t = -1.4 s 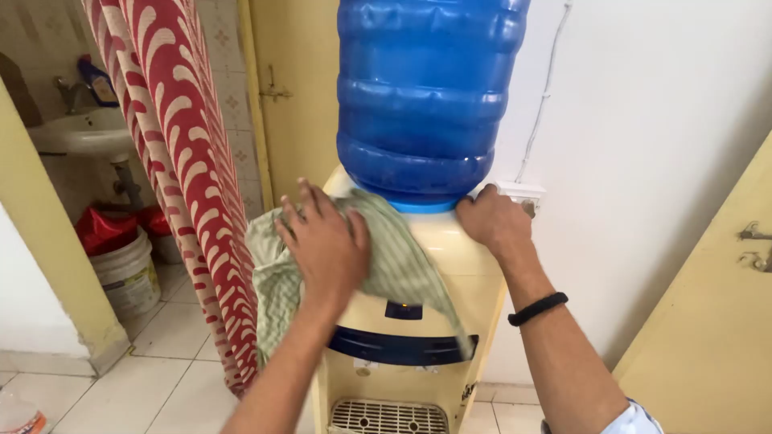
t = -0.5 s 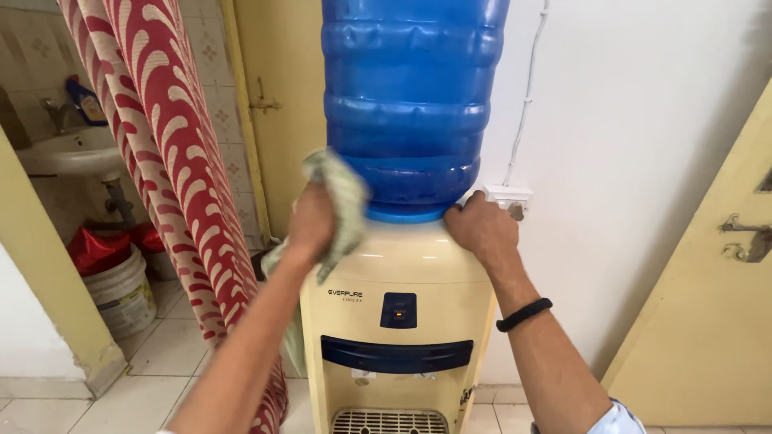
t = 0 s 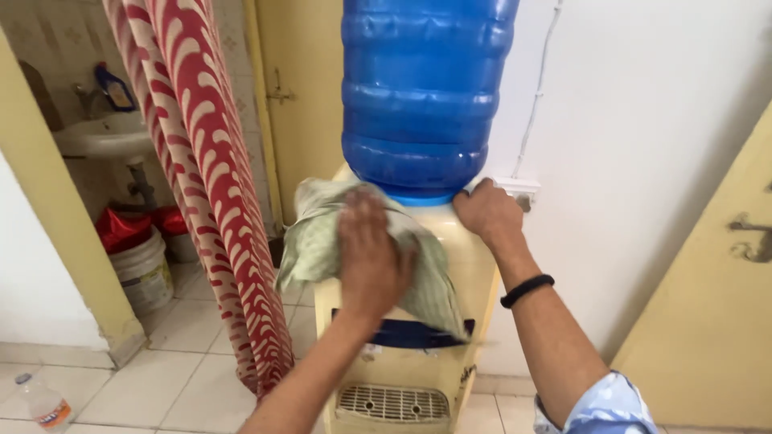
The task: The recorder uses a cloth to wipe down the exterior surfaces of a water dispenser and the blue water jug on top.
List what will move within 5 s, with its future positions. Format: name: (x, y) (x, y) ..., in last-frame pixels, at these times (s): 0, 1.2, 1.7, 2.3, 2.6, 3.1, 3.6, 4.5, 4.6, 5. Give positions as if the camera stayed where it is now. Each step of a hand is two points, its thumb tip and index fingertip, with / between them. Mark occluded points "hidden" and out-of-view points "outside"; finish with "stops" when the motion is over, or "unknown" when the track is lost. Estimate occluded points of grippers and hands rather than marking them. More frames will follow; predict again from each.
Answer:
green checkered cloth: (356, 247) (379, 243) (344, 270) (374, 267) (357, 241) (367, 253) (349, 254) (380, 271) (375, 275) (451, 217)
left hand: (412, 238)/(373, 197) (455, 236)/(431, 182) (354, 242)/(327, 200) (441, 257)/(422, 206) (348, 205)/(309, 173) (401, 231)/(365, 192) (404, 211)/(366, 186) (453, 268)/(467, 229) (439, 259)/(467, 232) (404, 143)/(421, 121)

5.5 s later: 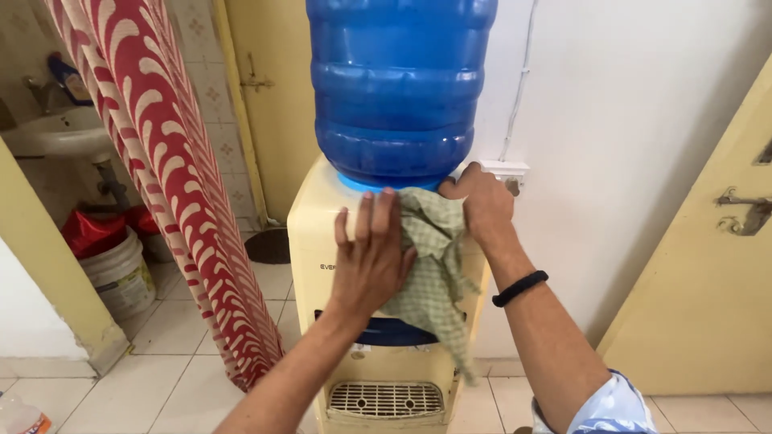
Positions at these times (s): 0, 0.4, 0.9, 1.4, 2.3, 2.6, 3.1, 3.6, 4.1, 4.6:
green checkered cloth: (425, 256) (377, 256) (414, 247) (425, 249) (409, 246) (445, 267) (361, 258) (443, 245) (428, 246) (409, 254)
left hand: (411, 244)/(392, 199) (353, 219)/(351, 195) (413, 251)/(386, 202) (427, 254)/(413, 204) (417, 244)/(404, 202) (437, 275)/(436, 229) (364, 234)/(352, 200) (440, 251)/(430, 204) (426, 235)/(413, 199) (407, 267)/(396, 222)
right hand: (447, 182)/(468, 184) (450, 184)/(471, 186) (446, 178)/(470, 183) (448, 180)/(471, 181) (448, 181)/(471, 184) (450, 182)/(471, 188) (458, 183)/(471, 180) (466, 181)/(477, 172) (483, 160)/(478, 164) (456, 175)/(477, 167)

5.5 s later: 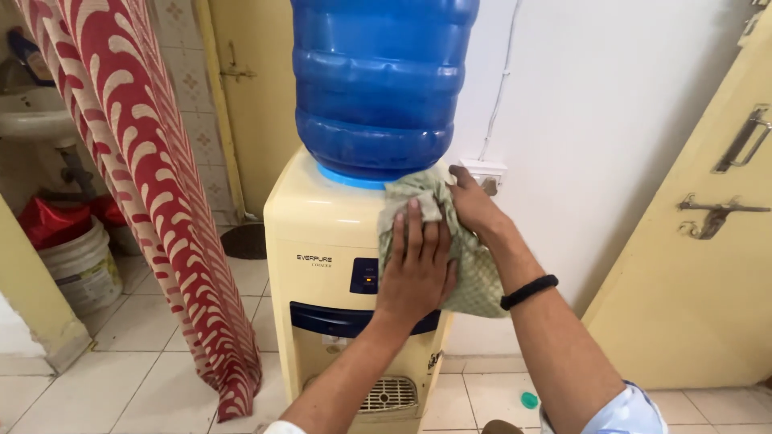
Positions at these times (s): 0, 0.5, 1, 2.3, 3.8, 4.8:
green checkered cloth: (440, 241) (350, 235) (425, 244) (318, 214) (321, 224) (294, 199)
left hand: (451, 258)/(438, 219) (343, 227)/(327, 183) (428, 254)/(424, 202) (321, 177)/(323, 168) (358, 229)/(323, 189) (286, 169)/(294, 166)
right hand: (450, 183)/(450, 167) (431, 180)/(454, 169) (447, 185)/(453, 168) (433, 191)/(448, 181) stops

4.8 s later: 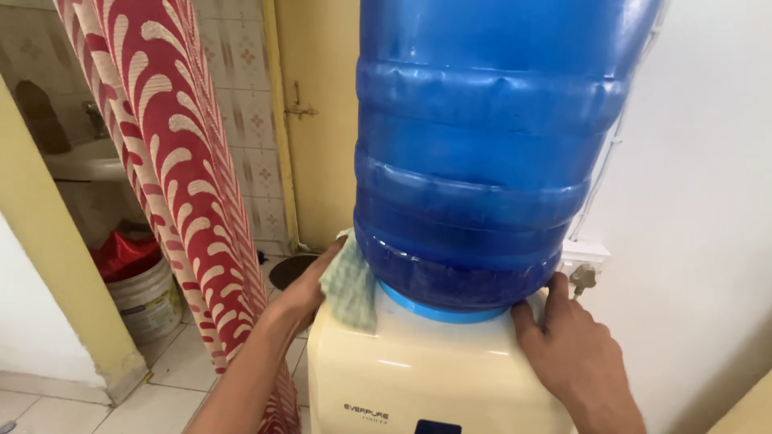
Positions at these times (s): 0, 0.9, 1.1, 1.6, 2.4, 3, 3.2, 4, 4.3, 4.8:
green checkered cloth: (349, 283) (363, 334) (385, 336) (392, 346) (409, 364) (421, 366) (464, 417) (493, 401) (384, 357) (440, 353)
left hand: (342, 252)/(351, 241) (361, 322)/(348, 289) (435, 369)/(419, 317) (430, 369)/(419, 317) (444, 401)/(447, 348) (498, 415)/(488, 358) outside/(495, 431) (481, 401)/(514, 375) (384, 365)/(381, 317) (493, 366)/(484, 321)
right hand: (519, 306)/(547, 286) (522, 296)/(539, 282) (530, 287)/(540, 280) (537, 291)/(547, 270) (513, 291)/(546, 264) (524, 287)/(539, 265) (531, 281)/(541, 263) (512, 274)/(545, 258) (517, 276)/(546, 253) (518, 278)/(545, 254)

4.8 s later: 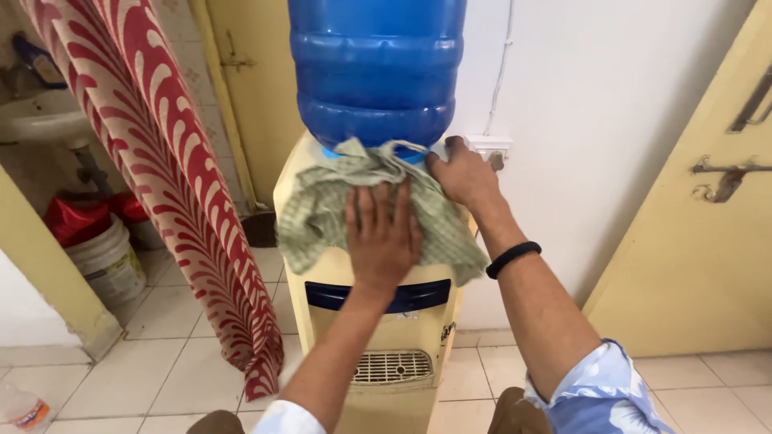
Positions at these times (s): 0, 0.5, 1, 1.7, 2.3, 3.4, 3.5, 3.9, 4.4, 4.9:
green checkered cloth: (368, 211) (322, 202) (354, 224) (341, 216) (322, 209) (328, 237) (316, 223) (342, 232) (381, 235) (358, 236)
left hand: (410, 215)/(399, 180) (337, 198)/(329, 167) (385, 230)/(384, 190) (371, 214)/(362, 178) (355, 216)/(348, 174) (333, 242)/(326, 202) (327, 221)/(320, 175) (367, 252)/(371, 211) (405, 273)/(414, 243) (383, 247)/(373, 206)

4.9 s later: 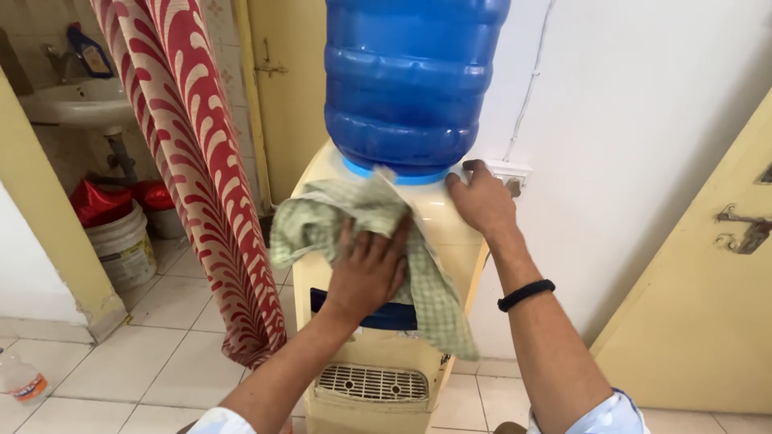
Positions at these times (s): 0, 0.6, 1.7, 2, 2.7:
green checkered cloth: (376, 241) (362, 226) (338, 229) (360, 243) (392, 250)
left hand: (398, 254)/(393, 213) (388, 258)/(396, 224) (336, 228)/(333, 183) (382, 267)/(386, 235) (415, 280)/(427, 261)
right hand: (450, 177)/(469, 163) (450, 175)/(468, 164) (453, 173)/(466, 164) (456, 175)/(468, 164) (474, 210)/(496, 188)

